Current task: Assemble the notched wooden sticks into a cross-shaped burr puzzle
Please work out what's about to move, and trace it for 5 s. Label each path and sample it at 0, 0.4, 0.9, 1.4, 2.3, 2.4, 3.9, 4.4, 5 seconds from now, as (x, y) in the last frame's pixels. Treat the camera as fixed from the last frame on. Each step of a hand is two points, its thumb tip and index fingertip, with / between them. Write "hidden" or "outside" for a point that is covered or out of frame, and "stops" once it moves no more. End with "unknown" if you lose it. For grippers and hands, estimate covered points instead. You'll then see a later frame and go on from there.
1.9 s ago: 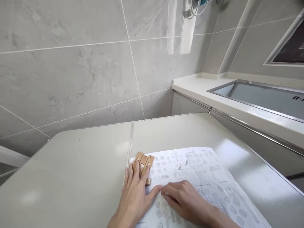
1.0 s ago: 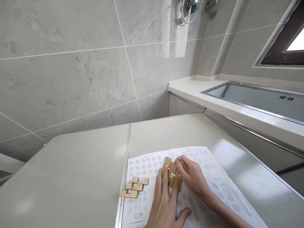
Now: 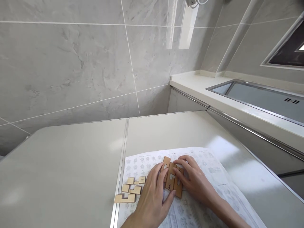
brown slotted wooden slat: (179, 185) (178, 186) (179, 185) (178, 189) (174, 194) (173, 193) (175, 162) (176, 164) (177, 164)
left hand: (172, 190)/(170, 166) (168, 188)/(170, 170) (169, 190)/(171, 171) (168, 185)/(171, 182) (166, 187)/(168, 189) (166, 186)/(167, 188) (165, 181)/(167, 180) stops
right hand: (176, 168)/(173, 165) (176, 167)/(174, 168) (176, 164)/(176, 169) (180, 162)/(176, 171) (174, 176)/(179, 185) (174, 176)/(179, 187) (177, 168)/(169, 158) (172, 178)/(170, 155) (173, 180)/(172, 155)

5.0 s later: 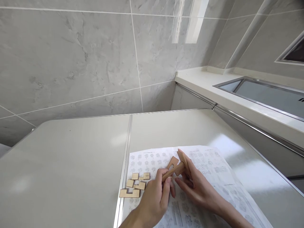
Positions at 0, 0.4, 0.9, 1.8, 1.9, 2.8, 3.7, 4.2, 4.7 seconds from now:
brown slotted wooden slat: (184, 161) (184, 162) (184, 164) (183, 165) (183, 165) (181, 165) (180, 165) (177, 167) (173, 168)
right hand: (178, 177)/(177, 151) (179, 176)/(177, 152) (179, 177)/(176, 152) (180, 176)/(175, 153) (179, 176)/(175, 153) (179, 176)/(173, 155) (181, 173)/(174, 154) (180, 175)/(172, 156) (178, 177)/(169, 158)

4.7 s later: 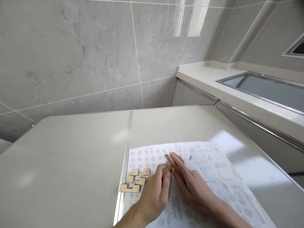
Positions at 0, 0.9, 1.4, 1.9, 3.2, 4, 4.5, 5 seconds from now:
brown slotted wooden slat: (179, 158) (179, 158) (179, 158) (180, 159) (181, 155) (191, 152) (183, 164) (180, 167)
brown slotted wooden slat: (168, 168) (169, 171) (169, 171) (168, 163) (169, 162) (166, 161) (168, 163) (171, 165)
brown slotted wooden slat: (173, 164) (171, 162) (171, 162) (170, 160) (171, 162) (167, 160) (167, 161) (167, 163)
left hand: (171, 172)/(175, 171) (175, 176)/(174, 181) (174, 175)/(174, 181) (167, 169)/(170, 175) (167, 168)/(171, 175) (170, 169)/(173, 172) (172, 170)/(175, 174) (176, 174)/(181, 175)
right hand: (177, 173)/(169, 153) (179, 173)/(168, 157) (178, 172)/(168, 157) (179, 168)/(174, 154) (182, 160)/(181, 143) (192, 149)/(186, 153) (185, 162)/(177, 166) (184, 164)/(176, 168)

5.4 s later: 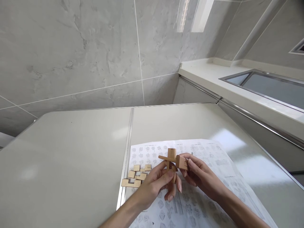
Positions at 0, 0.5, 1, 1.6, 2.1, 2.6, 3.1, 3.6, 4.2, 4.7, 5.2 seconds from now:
brown slotted wooden slat: (182, 163) (178, 158) (173, 161) (170, 168) (170, 171) (170, 165) (177, 155) (199, 139) (203, 138) stops
brown slotted wooden slat: (171, 161) (168, 160) (170, 166) (174, 172) (175, 171) (174, 169) (177, 156) (198, 137) (202, 137) stops
brown slotted wooden slat: (169, 159) (166, 159) (169, 161) (174, 167) (176, 171) (178, 166) (176, 156) (200, 139) (205, 139) stops
left hand: (175, 170)/(182, 174) (172, 167)/(177, 175) (175, 170)/(179, 178) (181, 180)/(178, 192) (179, 180)/(183, 195) (173, 169)/(177, 190) (172, 170)/(174, 190) (184, 180)/(175, 190) (187, 184)/(177, 190) (189, 190)/(178, 193) (142, 178)/(144, 161)
right hand: (186, 159)/(177, 163) (184, 157)/(178, 161) (180, 159)/(175, 162) (178, 165)/(175, 168) (179, 166)/(176, 171) (179, 168)/(180, 179) (182, 159)/(186, 171) (200, 141)/(204, 151) (203, 141)/(203, 144) (198, 141)/(199, 150) (186, 153)/(190, 162)

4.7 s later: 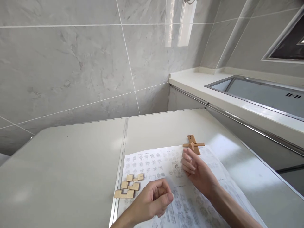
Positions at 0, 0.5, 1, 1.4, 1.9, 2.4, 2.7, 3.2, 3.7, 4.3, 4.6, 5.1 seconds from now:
pale notched wooden stick: (135, 178) (136, 177) (135, 177) (139, 173) (162, 170) stops
pale notched wooden stick: (130, 186) (131, 185) (131, 183) (134, 179) (157, 176) (156, 175) (156, 175) stops
pale notched wooden stick: (124, 194) (126, 194) (125, 191) (130, 189) (154, 183) (152, 183) (152, 182) (152, 183) stops
left hand: (176, 196)/(168, 201) (135, 189)/(137, 171) (137, 193)/(137, 172) (144, 187)/(141, 174) (169, 185)/(164, 170) (153, 185)/(149, 166) (149, 181)/(147, 174) (150, 181)/(146, 183) (150, 183)/(146, 184) (151, 184)/(146, 185) (152, 186)/(146, 185) (153, 189)/(147, 185)
right hand: (186, 148)/(187, 156) (173, 160)/(178, 169) (172, 166)/(178, 172) (172, 166)/(176, 172) (169, 166)/(172, 171) (170, 173)/(165, 168) (169, 173)/(162, 167) stops

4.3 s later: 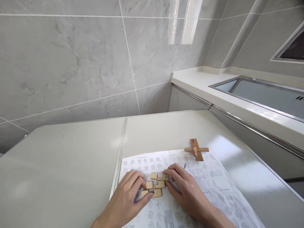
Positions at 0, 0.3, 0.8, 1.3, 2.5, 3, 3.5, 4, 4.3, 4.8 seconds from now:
pale notched wooden stick: (160, 177) (160, 177) (160, 177) (160, 177) (161, 175) (161, 175) (162, 174) (159, 196) (155, 210) (156, 208)
pale notched wooden stick: (155, 185) (156, 185) (155, 185) (156, 186) (156, 187) (157, 188) (157, 188) (148, 195) (152, 202) (156, 204)
pale notched wooden stick: (152, 193) (152, 194) (151, 194) (152, 194) (152, 197) (155, 202) stops
left hand: (150, 192)/(144, 193) (151, 194)/(145, 193) (152, 198)/(145, 193) (152, 198)/(145, 194) (152, 197)/(149, 189) (153, 194)/(153, 188) (153, 210)/(144, 199) (152, 205)/(149, 196) (150, 203)/(152, 200) (150, 197)/(159, 192)
right hand: (169, 180)/(162, 176) (169, 181)/(162, 176) (169, 180)/(162, 176) (169, 180)/(162, 176) (170, 177)/(165, 175) (170, 177)/(165, 174) (171, 177)/(166, 174) (166, 192)/(160, 190) (163, 206)/(157, 201) (162, 205)/(160, 200)

